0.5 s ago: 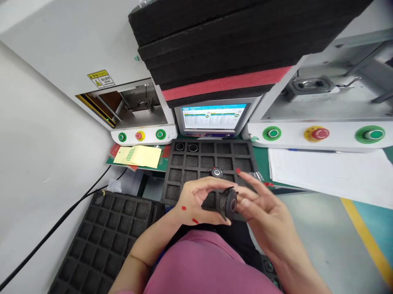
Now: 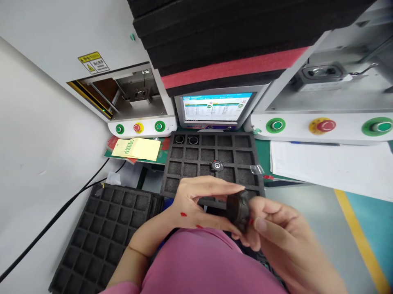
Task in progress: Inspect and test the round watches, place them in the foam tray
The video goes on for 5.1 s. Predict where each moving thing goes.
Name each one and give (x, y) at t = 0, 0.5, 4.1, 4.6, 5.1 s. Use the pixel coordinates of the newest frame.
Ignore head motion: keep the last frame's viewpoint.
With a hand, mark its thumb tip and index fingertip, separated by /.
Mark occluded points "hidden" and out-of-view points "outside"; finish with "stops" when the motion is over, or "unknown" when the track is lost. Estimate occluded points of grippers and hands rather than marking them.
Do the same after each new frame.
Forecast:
round black smartwatch: (238, 210) (242, 211) (235, 232) (269, 251) (299, 216)
left hand: (248, 245)/(250, 188) (249, 243)/(251, 191) (227, 214)/(241, 230) (271, 240)/(267, 237) (222, 170)/(222, 161)
right hand: (249, 216)/(252, 236) (253, 215)/(259, 240) unknown

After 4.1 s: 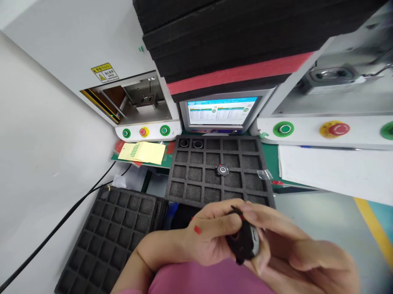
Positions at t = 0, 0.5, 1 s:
round black smartwatch: (243, 238) (280, 259) (313, 225)
left hand: (234, 219)/(250, 236) (281, 248)/(278, 245) (229, 175)/(229, 166)

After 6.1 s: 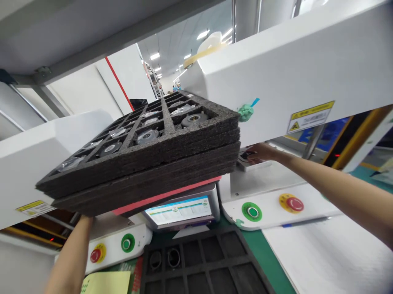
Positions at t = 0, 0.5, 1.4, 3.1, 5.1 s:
round black smartwatch: hidden (94, 216) (47, 264) hidden hidden

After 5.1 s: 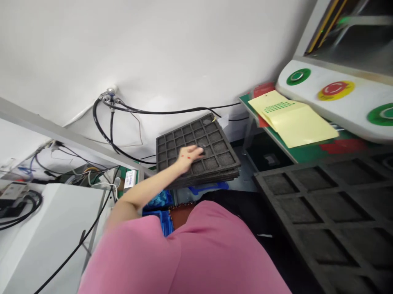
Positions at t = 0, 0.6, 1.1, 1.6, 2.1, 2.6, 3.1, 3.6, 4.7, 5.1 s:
round black smartwatch: (200, 154) hidden hidden outside outside outside outside outside outside outside
small red sticker: hidden hidden (272, 201) (294, 195) (383, 212) outside (377, 218) (352, 187) hidden hidden

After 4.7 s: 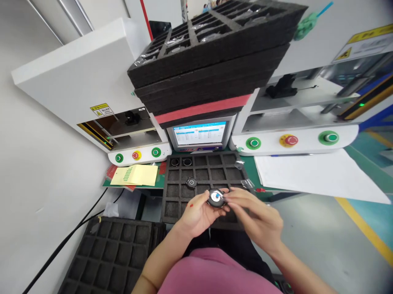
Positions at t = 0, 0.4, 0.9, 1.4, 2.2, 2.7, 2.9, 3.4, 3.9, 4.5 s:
round black smartwatch: (216, 198) (211, 195) (211, 184) (210, 189) (218, 211) (228, 233) (231, 237) (231, 228) (236, 235) (226, 212)
clear film with blue tab: (217, 196) (252, 198) (255, 201) stops
small red sticker: hidden hidden (212, 219) (216, 225) (234, 194) (236, 201) (235, 207) (241, 232) (239, 235) (222, 200)
left hand: (212, 188)/(225, 191) (209, 188)/(223, 188) (213, 190)/(209, 172) (215, 195)/(207, 171) (232, 235)/(217, 196) (210, 220)/(225, 213) (217, 249)/(228, 218) (237, 257)/(227, 206) (236, 253)/(231, 213) (225, 217)/(231, 199)
right hand: (236, 200)/(230, 202) (256, 204)/(252, 203) (231, 216)/(228, 218) (220, 221)/(219, 228) (238, 207)/(234, 202) (237, 228)/(239, 206) (239, 231)/(233, 209) (238, 232)/(245, 244) (233, 234)/(244, 249) (252, 221)/(259, 227)

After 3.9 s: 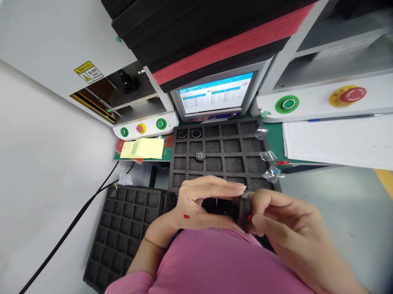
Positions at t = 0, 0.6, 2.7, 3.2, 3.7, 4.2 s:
round black smartwatch: (244, 211) (237, 188) (247, 231) (248, 231) (237, 212) (232, 209)
small red sticker: (250, 217) (231, 178) (244, 211) hidden hidden hidden
left hand: (243, 233)/(241, 192) (233, 198)/(244, 177) (235, 208)/(255, 219) (232, 204)/(260, 231) (231, 190)/(248, 210) (226, 191)/(247, 208)
right hand: (242, 216)/(254, 231) (272, 206)/(280, 211) (254, 246)/(262, 232) (256, 247)/(286, 224) (238, 230)/(273, 206) (234, 225)/(263, 194)

